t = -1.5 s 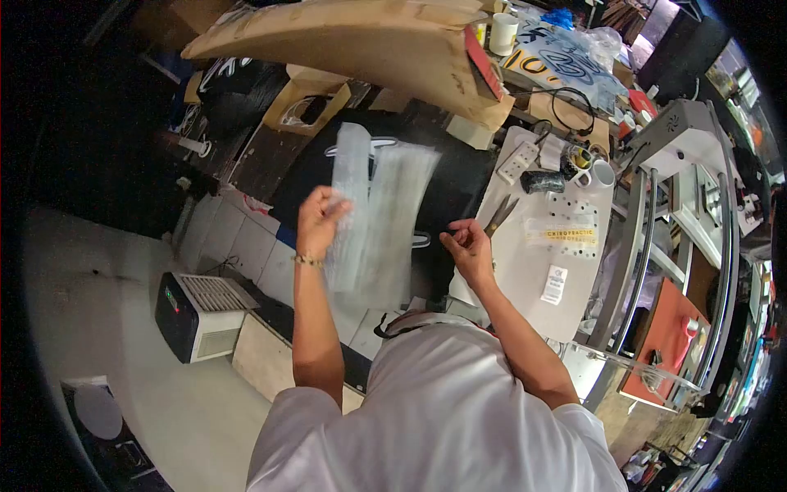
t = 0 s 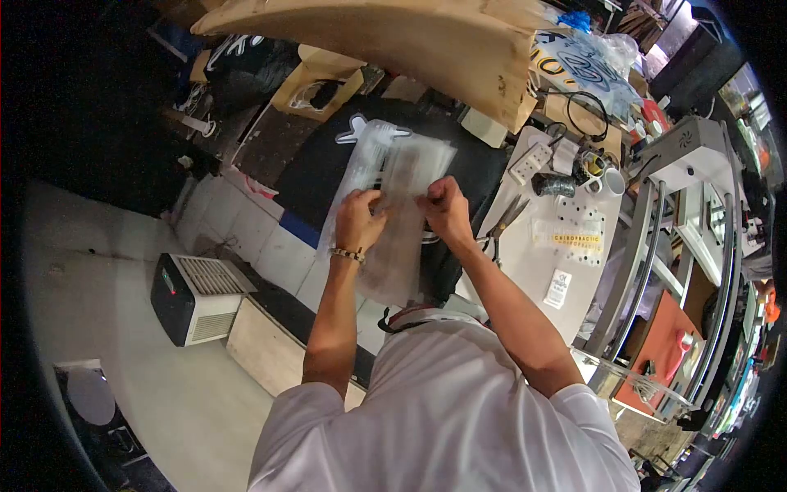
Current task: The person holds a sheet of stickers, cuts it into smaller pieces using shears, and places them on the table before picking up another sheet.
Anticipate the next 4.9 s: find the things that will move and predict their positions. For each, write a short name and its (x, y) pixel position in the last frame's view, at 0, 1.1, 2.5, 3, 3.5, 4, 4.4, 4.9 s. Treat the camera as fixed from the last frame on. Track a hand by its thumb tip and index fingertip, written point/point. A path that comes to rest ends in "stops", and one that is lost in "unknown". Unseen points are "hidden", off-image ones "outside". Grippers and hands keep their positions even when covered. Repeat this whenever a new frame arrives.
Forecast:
translucent sticker strip with white logos: (401, 219) (531, 252) (570, 285) (568, 278) (548, 256) (530, 246) (527, 240) (531, 236)
bunch of translucent sticker strips: (364, 191) (409, 176) stops
left hand: (393, 206)/(378, 195) (531, 241)/(521, 244) (558, 283)/(553, 273) (552, 269)/(545, 256) (521, 243)/(515, 229) (493, 237)/(484, 218) (464, 232)/(452, 211) (446, 217)/(446, 199)
right hand: (421, 197)/(432, 188) (531, 273)/(529, 268) (578, 292)/(576, 279) (573, 289)/(567, 278) (560, 268)/(557, 261) (545, 255)/(543, 248) (544, 249)/(539, 240) (546, 248)/(541, 242)

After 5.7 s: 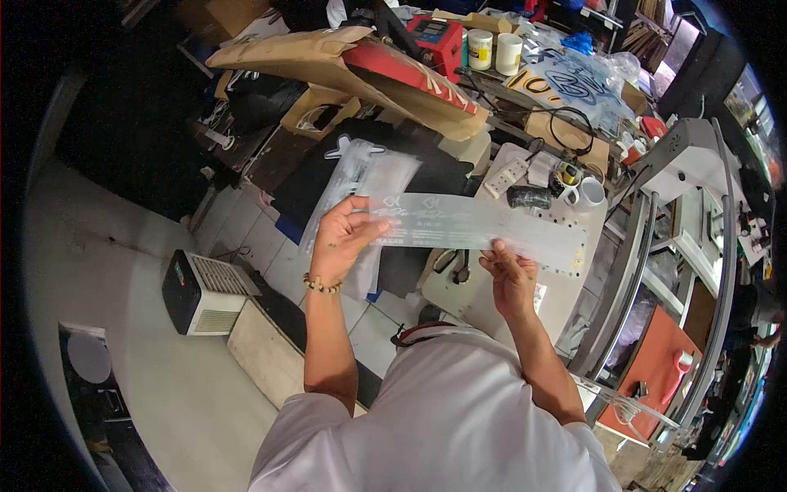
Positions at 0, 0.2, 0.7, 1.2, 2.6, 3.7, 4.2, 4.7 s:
translucent sticker strip with white logos: (473, 225) (478, 228) (497, 226) (498, 226) (520, 235) (565, 256) (565, 249) (553, 252)
left hand: (388, 224)/(382, 204) (390, 221)/(383, 210) (409, 223)/(405, 213) (407, 218)/(400, 208) (431, 210)/(425, 201) (554, 249)/(554, 228) (548, 245)/(548, 224) (515, 233)/(514, 224)
right hand: (501, 243)/(497, 241) (505, 247)/(502, 244) (519, 247)/(516, 242) (537, 246)/(534, 246) (585, 270)/(586, 270) (554, 285)/(558, 276) (592, 282)/(603, 257) (569, 271)/(579, 255)

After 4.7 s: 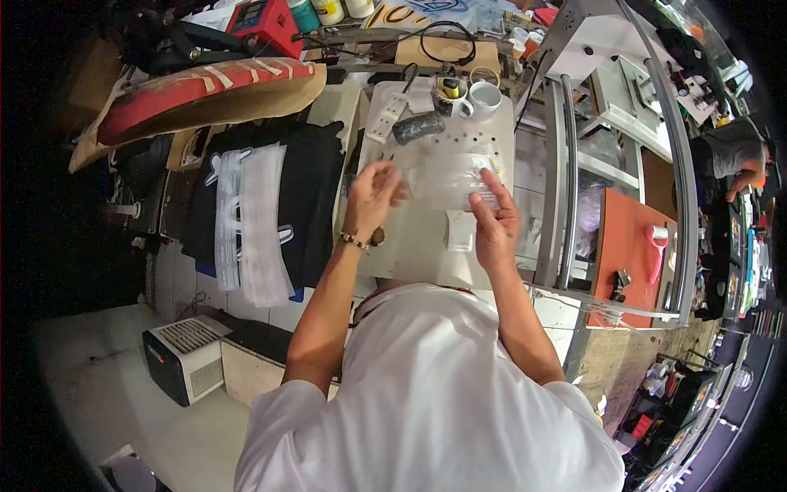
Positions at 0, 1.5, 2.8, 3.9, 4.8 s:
translucent sticker strip with white logos: (449, 180) (441, 144) (434, 152) (436, 159) (453, 204)
large metal shears: (378, 231) (415, 219) (413, 211) (413, 212) (406, 236)
left hand: (399, 176)/(396, 166) (421, 275)/(411, 224) (415, 262)/(410, 217) (413, 262)/(407, 221) (407, 265)/(407, 247)
right hand: (473, 195)/(480, 171) (446, 162)/(466, 140) (436, 169)/(458, 145) (432, 180)/(456, 156) (415, 216)/(428, 191)

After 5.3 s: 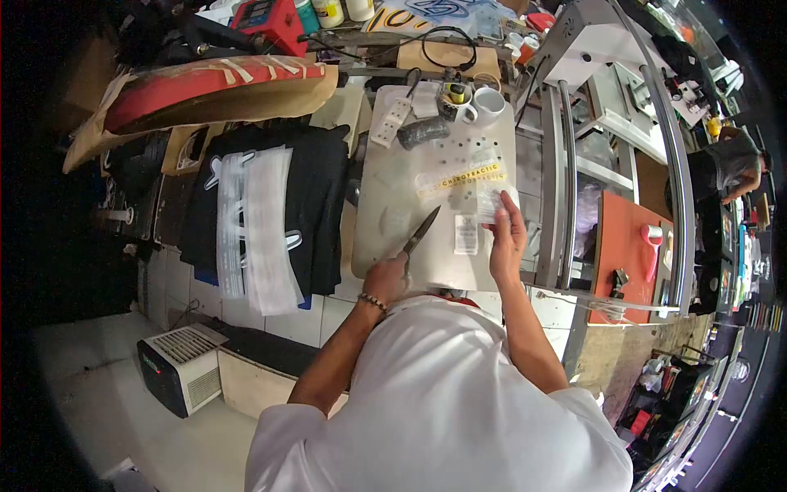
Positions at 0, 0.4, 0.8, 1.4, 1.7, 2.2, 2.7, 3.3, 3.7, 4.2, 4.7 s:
translucent sticker strip with white logos: (489, 204) (503, 222) (506, 224) (506, 203) (502, 187) (485, 167) (460, 149) (454, 152) (455, 153) (471, 165) (479, 176)
large metal shears: (412, 242) (418, 239) (414, 244) (416, 240) (415, 240) (401, 241) (424, 224) (431, 213) stops
small translucent sticker piece: (393, 221) (393, 221) (397, 208) (423, 183) stops
left hand: (406, 275)/(399, 262) (417, 275)/(414, 251) (401, 225)/(385, 205) (418, 280)/(410, 266) (414, 278)/(410, 258) (410, 288)/(400, 247) (430, 278)/(424, 235) (431, 263)/(427, 225) (427, 264)/(425, 227) (433, 265)/(430, 227) (435, 267)/(433, 228)
right hand: (495, 207)/(505, 189) (509, 230)/(520, 212) (519, 235)/(526, 216) (519, 220)/(526, 200) (515, 205)/(524, 184) (495, 187)/(507, 166) (463, 170)/(479, 151) (457, 174)/(472, 155) (456, 172)/(471, 155) (456, 181)/(471, 162) (455, 190)/(470, 173)

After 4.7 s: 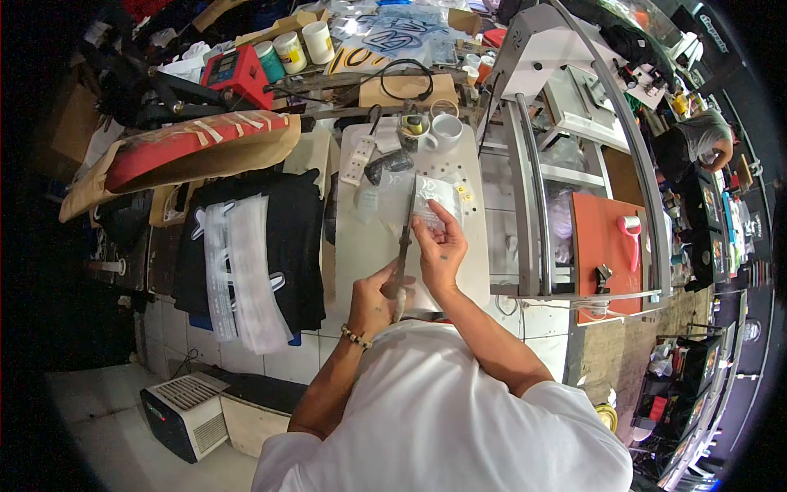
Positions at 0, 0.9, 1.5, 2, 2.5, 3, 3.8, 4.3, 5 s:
translucent sticker strip with white logos: (437, 200) (440, 247) (448, 233) (435, 203) (444, 209) (445, 208) (452, 222) (448, 241) (466, 232)
large metal shears: (405, 242) (402, 272) (396, 274) (414, 272) (418, 262) (418, 261) (417, 256) (411, 262) (401, 275)
left hand: (409, 291)/(403, 256) (409, 301)/(409, 294) (404, 311)/(401, 293) (417, 320)/(408, 280) (419, 306)/(415, 272) (417, 308)/(415, 274) (419, 302)/(416, 276) (418, 301)/(414, 288) (409, 314)/(405, 298)
right hand: (415, 217)/(429, 199) (409, 254)/(416, 240) (455, 237)/(462, 217) (438, 218)/(447, 197) (434, 222)/(444, 201) (435, 221)/(446, 200) (428, 232)/(436, 210) (418, 249)/(424, 230) (450, 228)/(456, 210)

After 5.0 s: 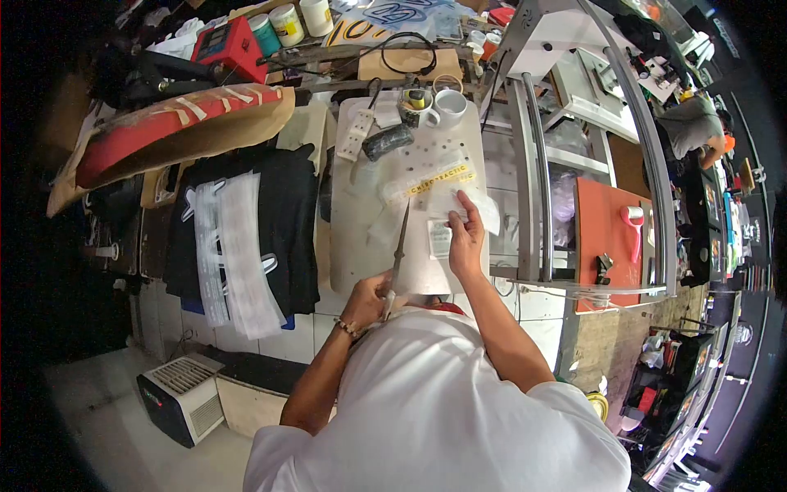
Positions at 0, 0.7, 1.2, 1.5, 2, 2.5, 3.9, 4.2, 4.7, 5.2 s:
translucent sticker strip with white logos: (469, 214) (445, 188) (444, 192) (443, 192) (445, 199) (442, 216) (437, 185) (432, 184) stops
large metal shears: (398, 256) (418, 246) (419, 244) (418, 243) (416, 240) (407, 244) (411, 255) (418, 248) stops
left hand: (406, 298)/(403, 281) (416, 290)/(414, 255) (419, 286)/(417, 258) (416, 289)/(416, 259) (417, 285)/(414, 258) (412, 286)/(408, 270) (412, 305)/(407, 267) (416, 295)/(413, 256) (420, 289)/(417, 254) (416, 287)/(415, 255)
right hand: (452, 210)/(458, 190) (433, 202)/(444, 180) (430, 205)/(443, 184) (430, 205)/(442, 183) (427, 208)/(437, 187) (413, 224)/(422, 202) (439, 200)/(447, 181) (433, 200)/(442, 179) stops

